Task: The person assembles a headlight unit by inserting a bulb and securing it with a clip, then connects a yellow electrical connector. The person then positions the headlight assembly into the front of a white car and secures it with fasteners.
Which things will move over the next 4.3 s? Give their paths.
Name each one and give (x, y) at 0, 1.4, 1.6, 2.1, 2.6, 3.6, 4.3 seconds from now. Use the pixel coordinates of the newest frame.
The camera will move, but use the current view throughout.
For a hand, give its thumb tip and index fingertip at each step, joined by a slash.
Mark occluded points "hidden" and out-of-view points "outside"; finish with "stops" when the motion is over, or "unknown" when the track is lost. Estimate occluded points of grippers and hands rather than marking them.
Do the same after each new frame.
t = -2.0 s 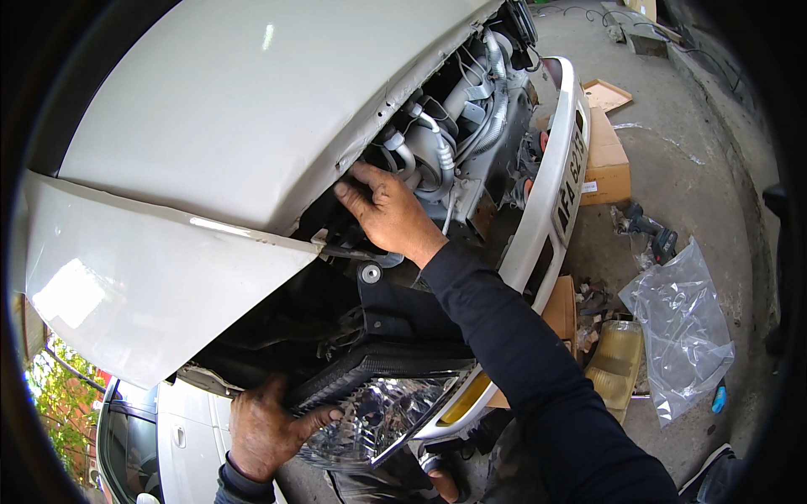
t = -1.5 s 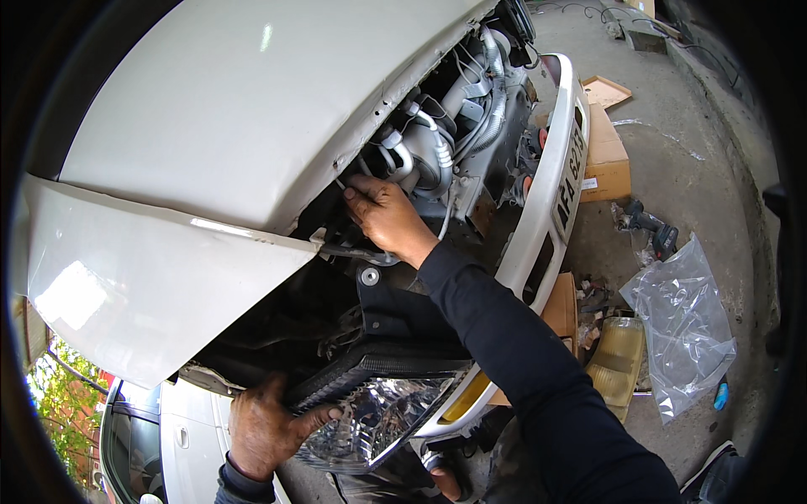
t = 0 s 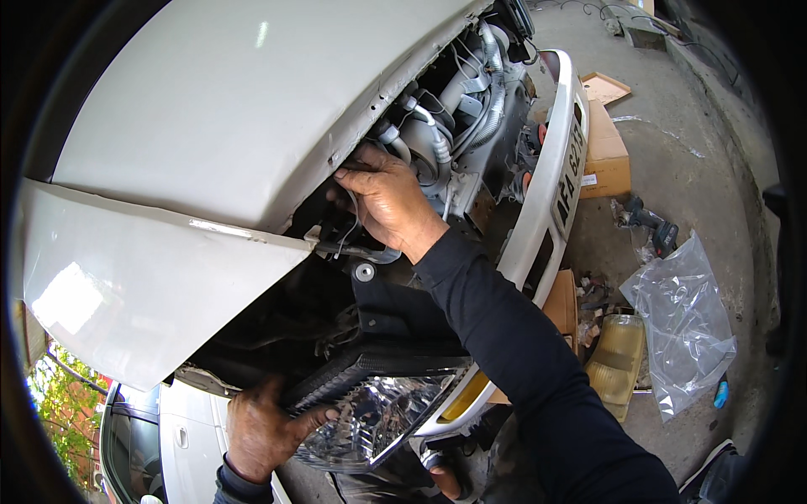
headlight assembly with black housing: (375, 382) (361, 375) (362, 366) (357, 346) (356, 355) (358, 351) (359, 349)
white zip tie: (354, 208) hidden hidden (348, 127) (354, 124) (355, 172) (349, 155)
left hand: (338, 415)/(284, 386) (324, 409)/(268, 380) (325, 402)/(266, 365) (323, 373)/(260, 349) (318, 376)/(257, 349) (324, 365)/(263, 340) (326, 362)/(264, 330)
right hand: (337, 174)/(327, 151) (355, 176)/(343, 161) (362, 158)/(361, 147) (328, 149)/(332, 119) (330, 152)/(340, 140) (375, 149)/(356, 170) (357, 149)/(350, 141)

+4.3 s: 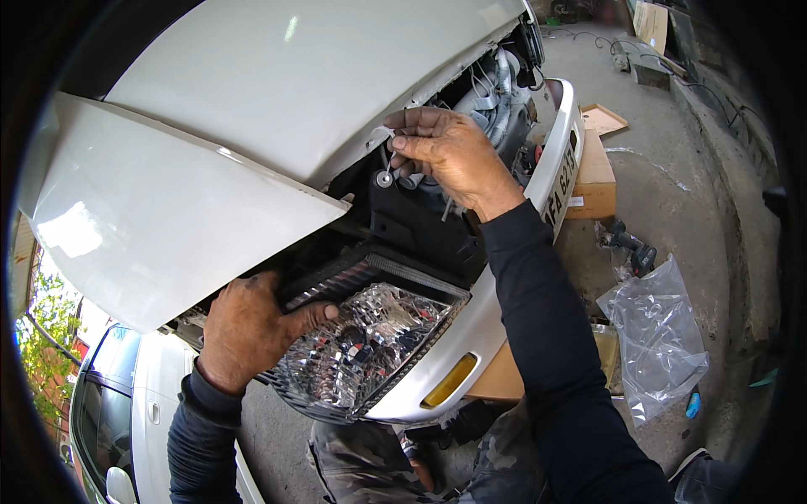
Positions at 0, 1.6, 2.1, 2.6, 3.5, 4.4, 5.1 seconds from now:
left hand: (337, 319)/(276, 289) (334, 316)/(278, 286) (329, 311)/(275, 286) (328, 313)/(276, 282) (336, 327)/(277, 302) (339, 329)/(287, 296) (340, 316)/(296, 291)
right hand: (392, 138)/(385, 131) (384, 180)/(377, 148) (381, 171)/(373, 144) (379, 170)/(379, 159) (398, 163)/(389, 153) (397, 183)/(391, 171) (385, 178)/(384, 163)

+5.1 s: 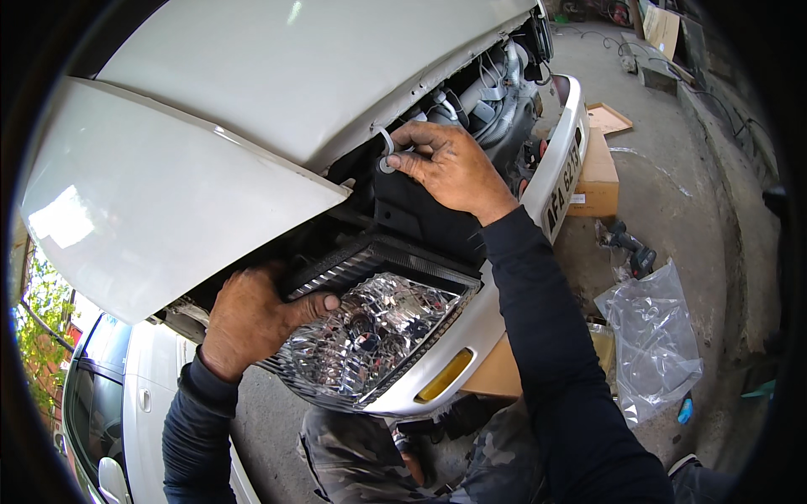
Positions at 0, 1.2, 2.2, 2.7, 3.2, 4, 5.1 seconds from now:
headlight assembly with black housing: (369, 305) (371, 312) (401, 290) (387, 314) (406, 328) (420, 343) (459, 353)
white zip tie: (388, 140) (412, 138) (435, 153) (439, 151) (449, 164) (444, 162) hidden
left hand: (336, 309)/(290, 281) (355, 315)/(294, 303) (362, 319)/(354, 312) (349, 366)/(343, 309) (377, 237)/(389, 238) (441, 210)/(440, 180) (457, 216)/(452, 201)
right hand: (389, 164)/(387, 149) (405, 169)/(404, 161) (431, 173)/(425, 152) (437, 171)/(428, 151) (445, 183)/(436, 166) (443, 190)/(437, 171) (475, 200)/(463, 191)

